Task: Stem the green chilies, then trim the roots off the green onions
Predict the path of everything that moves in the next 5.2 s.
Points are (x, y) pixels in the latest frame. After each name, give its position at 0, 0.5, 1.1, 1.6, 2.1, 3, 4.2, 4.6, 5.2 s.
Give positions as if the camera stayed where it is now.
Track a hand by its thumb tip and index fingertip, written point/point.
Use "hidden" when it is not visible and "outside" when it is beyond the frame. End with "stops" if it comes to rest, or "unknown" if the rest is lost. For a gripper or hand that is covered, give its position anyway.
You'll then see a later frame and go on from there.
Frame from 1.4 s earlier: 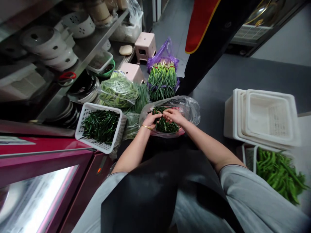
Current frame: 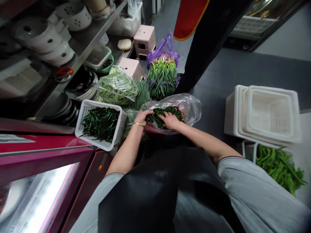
handful of green chilies: (149, 118) (150, 116) (152, 114) (153, 114) (150, 115) (160, 119) (107, 121) (85, 122) (116, 117)
right hand: (165, 124)/(162, 114) (162, 109)/(164, 107) (164, 111)/(165, 109) (160, 117)/(162, 118) (169, 111)/(169, 111) (170, 122)/(173, 124) (175, 119)/(179, 120) (178, 115)/(180, 119) (159, 115)/(158, 115)

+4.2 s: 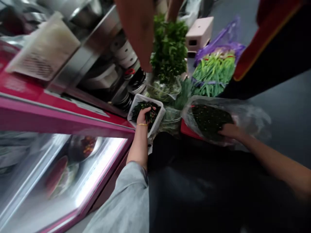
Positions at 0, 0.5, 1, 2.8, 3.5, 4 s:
handful of green chilies: (150, 115) (135, 113) (158, 113) (213, 124) (208, 119) (199, 114)
left hand: (150, 107)/(151, 107) (132, 106)/(135, 104) (164, 115)/(163, 114) (217, 127)/(215, 128) (217, 121)/(212, 123) (205, 115)/(205, 114)
right hand: (218, 128)/(223, 131) (223, 125)/(224, 130) (200, 119)/(199, 119) (215, 119)/(216, 123) (216, 114)/(214, 113) unknown

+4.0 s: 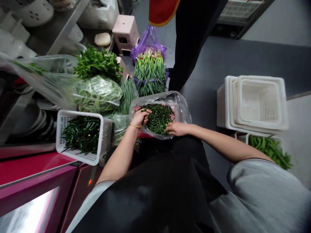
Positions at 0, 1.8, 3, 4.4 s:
handful of green chilies: (145, 114) (145, 118) (140, 116) (158, 114)
left hand: (150, 113)/(150, 112) (144, 114)/(147, 112) (142, 108)/(141, 110) (163, 119)/(161, 113)

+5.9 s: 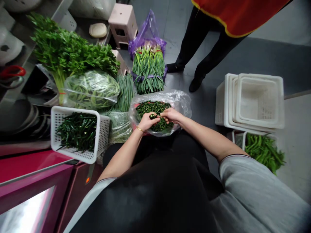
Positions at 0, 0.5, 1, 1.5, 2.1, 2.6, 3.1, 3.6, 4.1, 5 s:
handful of green chilies: (153, 117) (144, 116) (143, 117) (148, 113) (142, 118) (149, 120) (140, 117) (145, 115) (143, 118) (143, 115)
left hand: (161, 120)/(159, 118) (150, 114)/(149, 112) (147, 113)/(145, 111) (158, 112)/(153, 111) (147, 113)/(146, 112) (158, 114)/(156, 115) (147, 111)/(144, 111) (155, 110)/(151, 111) (147, 111)/(145, 113) (149, 105)/(148, 109)
right hand: (158, 114)/(163, 116) (158, 121)/(158, 118) (169, 118)/(170, 118) (155, 107)/(156, 109) (168, 115)/(168, 115) (160, 115)/(158, 117) (157, 114)/(157, 111) (161, 112)/(162, 111) (161, 108)/(163, 109) (160, 110)/(162, 110)

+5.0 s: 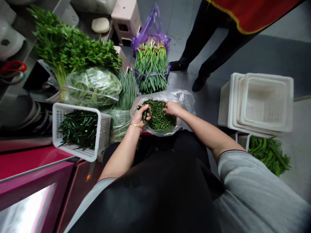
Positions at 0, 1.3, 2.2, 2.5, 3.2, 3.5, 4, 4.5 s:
handful of green chilies: (145, 115) (146, 118) (152, 120) (152, 123) (148, 123) (151, 121) (129, 126) hidden
left hand: (151, 104)/(149, 108) (151, 114)/(150, 112) (159, 123)/(160, 122) (159, 127)/(159, 126) (155, 119)/(154, 118) (157, 115)/(156, 115) (131, 125)/(130, 122) unknown
right hand: (162, 110)/(164, 110) (170, 110)/(172, 110) (160, 113)/(166, 118) (155, 117)/(162, 118) (173, 112)/(174, 112) (159, 115)/(162, 119) (158, 111)/(161, 109) (165, 111)/(166, 109)

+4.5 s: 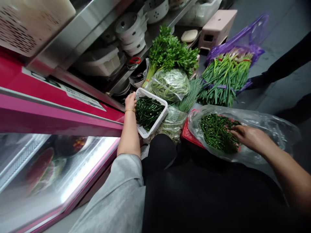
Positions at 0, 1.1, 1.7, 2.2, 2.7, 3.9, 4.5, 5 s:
clear plastic bag of green chilies: (228, 133) (225, 131) (228, 131) (219, 129) (219, 136) stops
right hand: (229, 132)/(229, 130) (265, 120)/(257, 125) (281, 125)/(272, 126) (257, 126)/(252, 128) (218, 125)/(214, 124) (215, 134)/(217, 132) (232, 129)/(230, 124) (223, 133)/(221, 130)

